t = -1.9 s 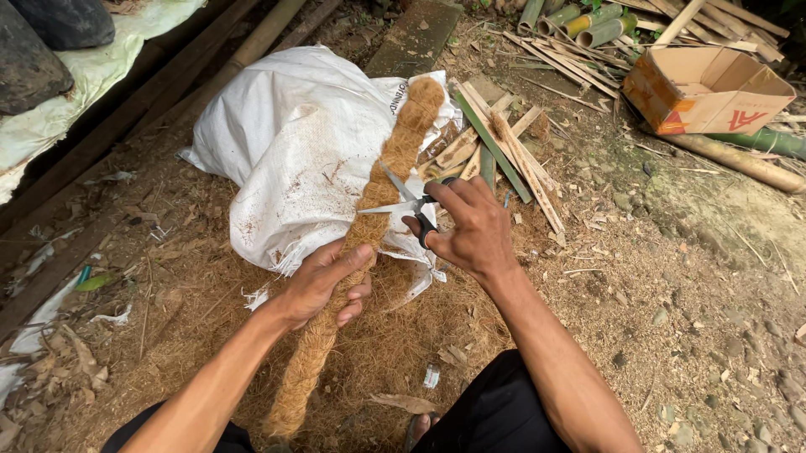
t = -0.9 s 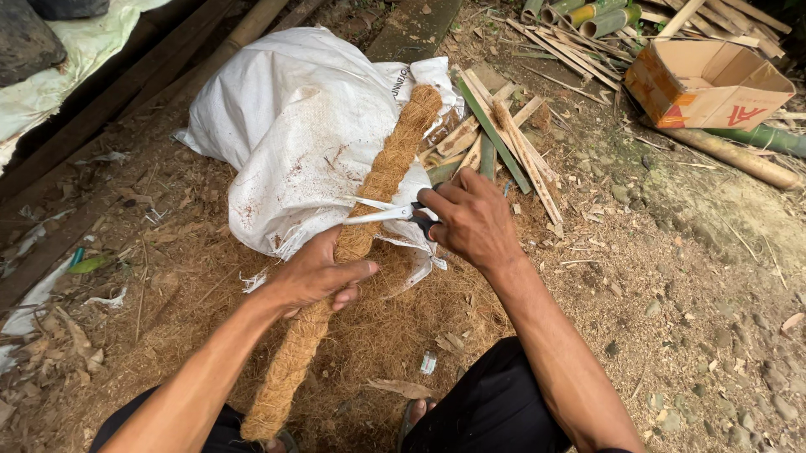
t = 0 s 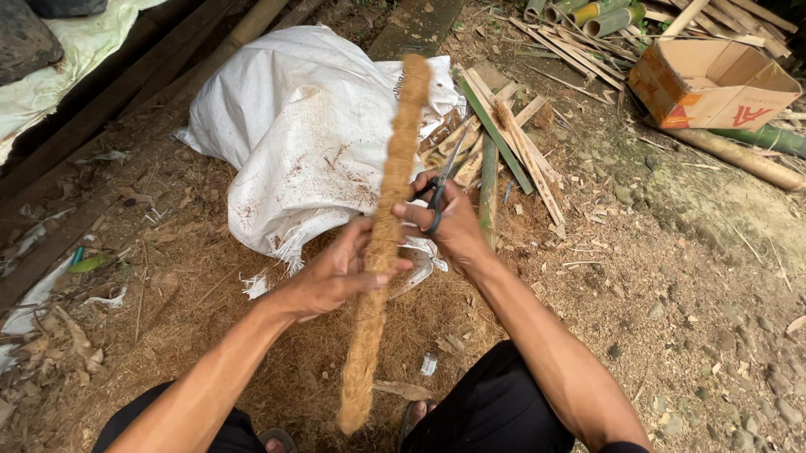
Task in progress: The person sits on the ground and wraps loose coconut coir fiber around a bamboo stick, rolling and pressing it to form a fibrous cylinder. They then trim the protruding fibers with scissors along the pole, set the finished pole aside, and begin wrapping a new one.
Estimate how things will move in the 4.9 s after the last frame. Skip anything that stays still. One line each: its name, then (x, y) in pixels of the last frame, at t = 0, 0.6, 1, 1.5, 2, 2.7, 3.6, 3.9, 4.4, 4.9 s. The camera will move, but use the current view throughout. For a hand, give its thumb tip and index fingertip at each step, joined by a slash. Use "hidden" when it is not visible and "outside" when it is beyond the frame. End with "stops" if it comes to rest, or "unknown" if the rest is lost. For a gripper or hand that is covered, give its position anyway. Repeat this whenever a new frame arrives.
coir-wrapped pole: (383, 245) (385, 193) (379, 203) (374, 196) (372, 175) (395, 160) (401, 181) (392, 181) (396, 180) (390, 165)
black-handled scissors: (440, 184) (413, 200) (406, 199) (403, 209) (418, 203) (441, 177) (441, 180) (435, 180) (421, 191) (408, 200)
left hand: (384, 280)/(385, 222) (386, 256)/(366, 217) (370, 256)/(369, 231) (372, 251)/(351, 201) (373, 250)/(341, 193) (371, 257)/(354, 204) (371, 264)/(360, 209) (360, 255)/(354, 201) (365, 261)/(365, 201) (374, 259)/(350, 197)
right hand: (404, 204)/(417, 192) (400, 229)/(420, 193) (424, 203)/(427, 200) (421, 224)/(421, 197) (406, 225)/(433, 187) (421, 203)/(458, 170) (464, 184)/(464, 183) (428, 203)/(455, 177) (429, 208)/(444, 189) (426, 212)/(436, 194)

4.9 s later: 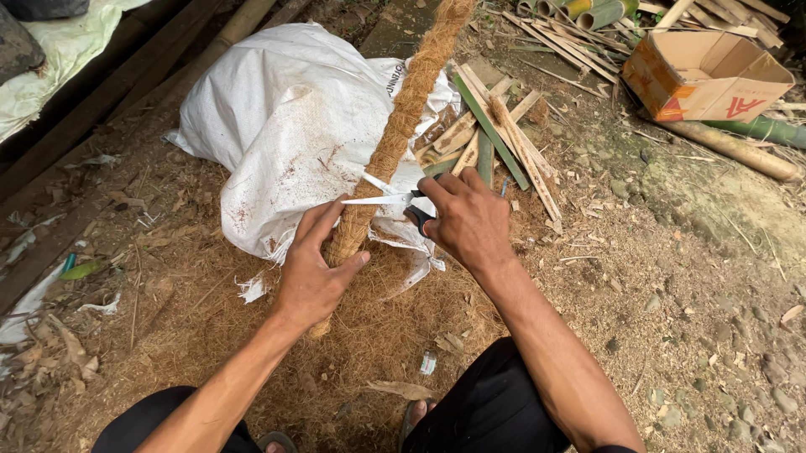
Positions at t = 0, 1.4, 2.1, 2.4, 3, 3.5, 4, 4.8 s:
coir-wrapped pole: (384, 164) (358, 158) (401, 164) (399, 163) (396, 160) (402, 156) (407, 165) (383, 187)
black-handled scissors: (403, 199) (396, 210) (432, 166) (440, 158) (468, 156) (466, 156) (483, 155) (484, 151)
left hand: (370, 259)/(344, 197) (375, 262)/(331, 180) (372, 275)/(357, 194) (356, 248)/(355, 205) (348, 256)/(326, 198) (344, 257)/(329, 210) (342, 258)/(331, 213) (316, 252)/(315, 219)
right hand: (422, 210)/(431, 192) (392, 232)/(416, 201) (423, 185)/(452, 173) (436, 176)/(465, 161) (485, 163)/(494, 157) (478, 168)/(494, 153) (496, 160)/(507, 157) (470, 174)/(510, 161)

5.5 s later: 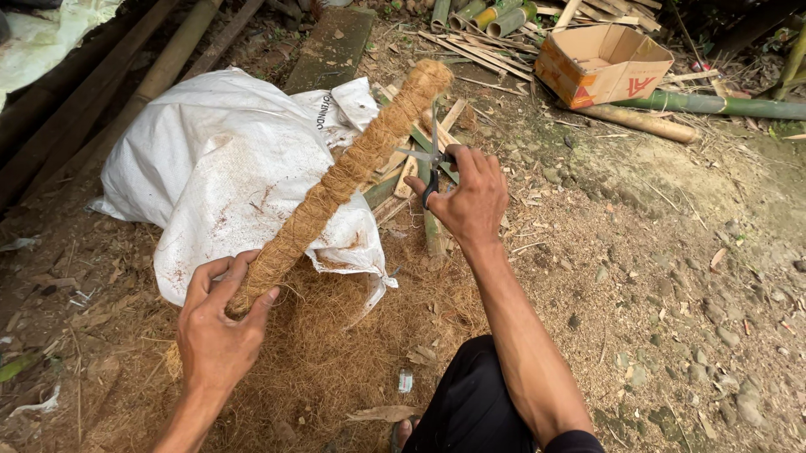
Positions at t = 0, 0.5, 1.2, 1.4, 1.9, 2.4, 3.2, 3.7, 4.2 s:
coir-wrapped pole: (330, 195) (330, 213) (337, 215) (340, 218) (293, 199) (276, 188) (324, 208) (302, 189) (313, 193)
black-handled scissors: (435, 157) (428, 161) (457, 149) (455, 147) (442, 163) (341, 232) (339, 243) stops
left hand: (275, 296)/(255, 258) (274, 303)/(260, 266) (277, 306)/(263, 268) (284, 310)/(268, 271) (279, 281)/(275, 249) (268, 282)/(296, 254) (300, 295)/(316, 287) (312, 287)/(278, 235) (316, 297)/(297, 255)
right hand: (407, 183)/(448, 160) (424, 174)/(449, 174) (431, 167)/(469, 154) (437, 163)/(470, 157) (409, 183)/(434, 172) (330, 260)/(347, 222) (359, 230)/(365, 228) (370, 257)/(355, 228) (355, 238)/(364, 232)

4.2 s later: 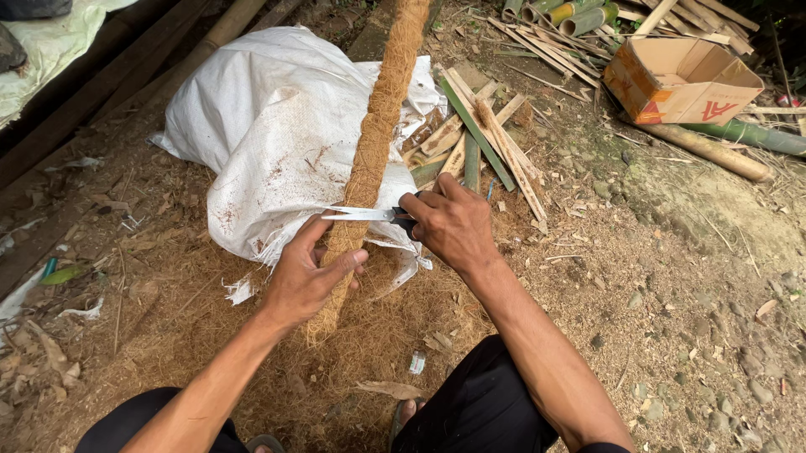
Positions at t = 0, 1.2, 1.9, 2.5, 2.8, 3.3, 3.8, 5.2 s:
coir-wrapped pole: (371, 157) (380, 153) (349, 144) (270, 144) (270, 144) (270, 145) (270, 145) (290, 66)
black-handled scissors: (388, 215) (386, 216) (397, 216) (362, 269) (358, 267) (368, 256) (367, 270) (431, 167)
left hand: (358, 259)/(343, 216) (360, 274)/(343, 205) (343, 261)/(345, 204) (291, 210)/(308, 197) (298, 211)/(311, 196) (279, 203)/(300, 174) (267, 210)/(307, 180) (252, 206)/(199, 153)
right hand: (402, 210)/(412, 205) (396, 206)/(407, 202) (381, 225)/(396, 198) (390, 264)/(368, 241) (389, 258)/(373, 243) (374, 263)/(378, 231) (374, 252)/(377, 245) (395, 169)/(425, 158)

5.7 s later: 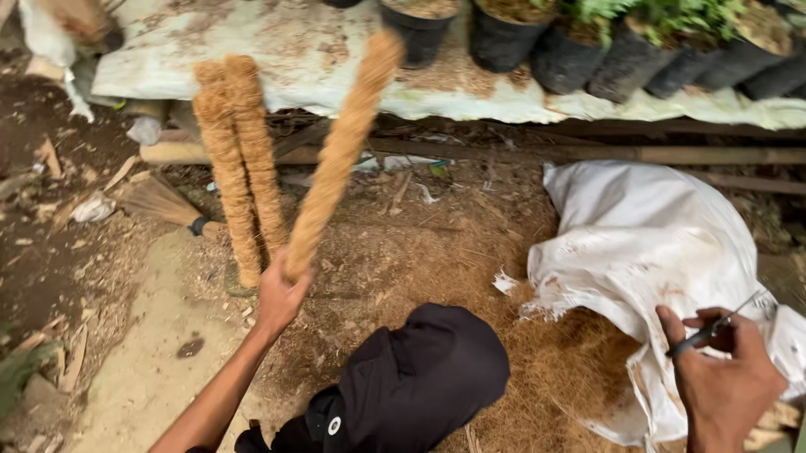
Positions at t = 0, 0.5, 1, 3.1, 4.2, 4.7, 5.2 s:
coir-wrapped pole: (338, 161) (273, 184) (261, 185) hidden hidden hidden hidden
black-handled scissors: (723, 322) (717, 318) (686, 418) hidden outside stops
curved green bamboo slat: hidden hidden hidden hidden hidden outside (673, 416)
left hand: (313, 266)/(304, 247) (287, 262)/(246, 252) (296, 259)/(253, 262) (514, 299)/(541, 303) (549, 324)/(530, 312) outside (736, 446)/(732, 406)
right hand: (671, 321)/(703, 328) (678, 331)/(712, 336) (671, 419)/(689, 413) (622, 393)/(639, 405) outside outside outside

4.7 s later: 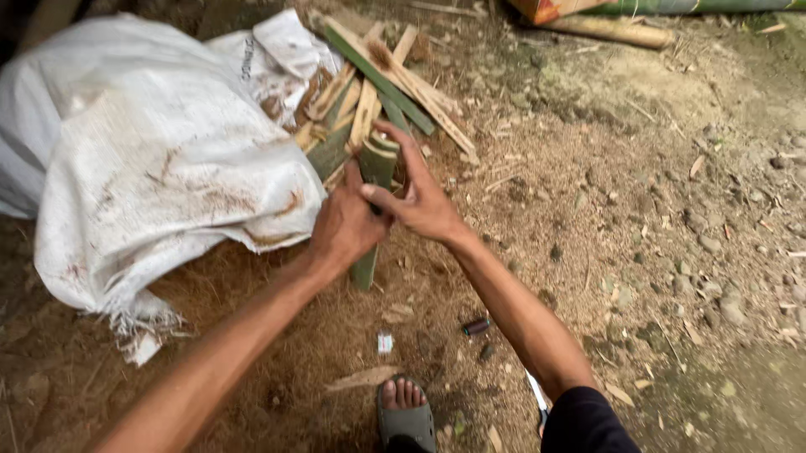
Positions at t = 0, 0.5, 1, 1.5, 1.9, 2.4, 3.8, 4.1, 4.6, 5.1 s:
flat green bamboo slat: (373, 208) (472, 177) (530, 208) (182, 352) (169, 333) (201, 313) (36, 367) (155, 347) (206, 328) (229, 336)
curved green bamboo slat: (377, 195) (334, 198) (401, 209) (388, 237) stops
clump of loose coir fiber: hidden hidden hidden hidden (269, 293) (265, 275) (206, 301) (254, 269) (247, 269) (256, 240)
left hand: (385, 207)/(364, 163) (344, 180)/(313, 165) (427, 231)/(412, 164) (196, 358)/(212, 338) (181, 332)/(193, 322) (232, 261)/(217, 250) (61, 322)/(44, 314) (191, 303)/(160, 290) (222, 287)/(216, 266) (249, 279)/(203, 258)
right hand: (367, 189)/(373, 129) (514, 128)/(519, 110) (575, 160)/(575, 124) (244, 332)/(234, 313) (275, 268)/(255, 245) (272, 249)/(240, 229) (374, 264)/(379, 258) (318, 236)/(312, 228) (298, 278)/(254, 210) (262, 223)/(265, 229)

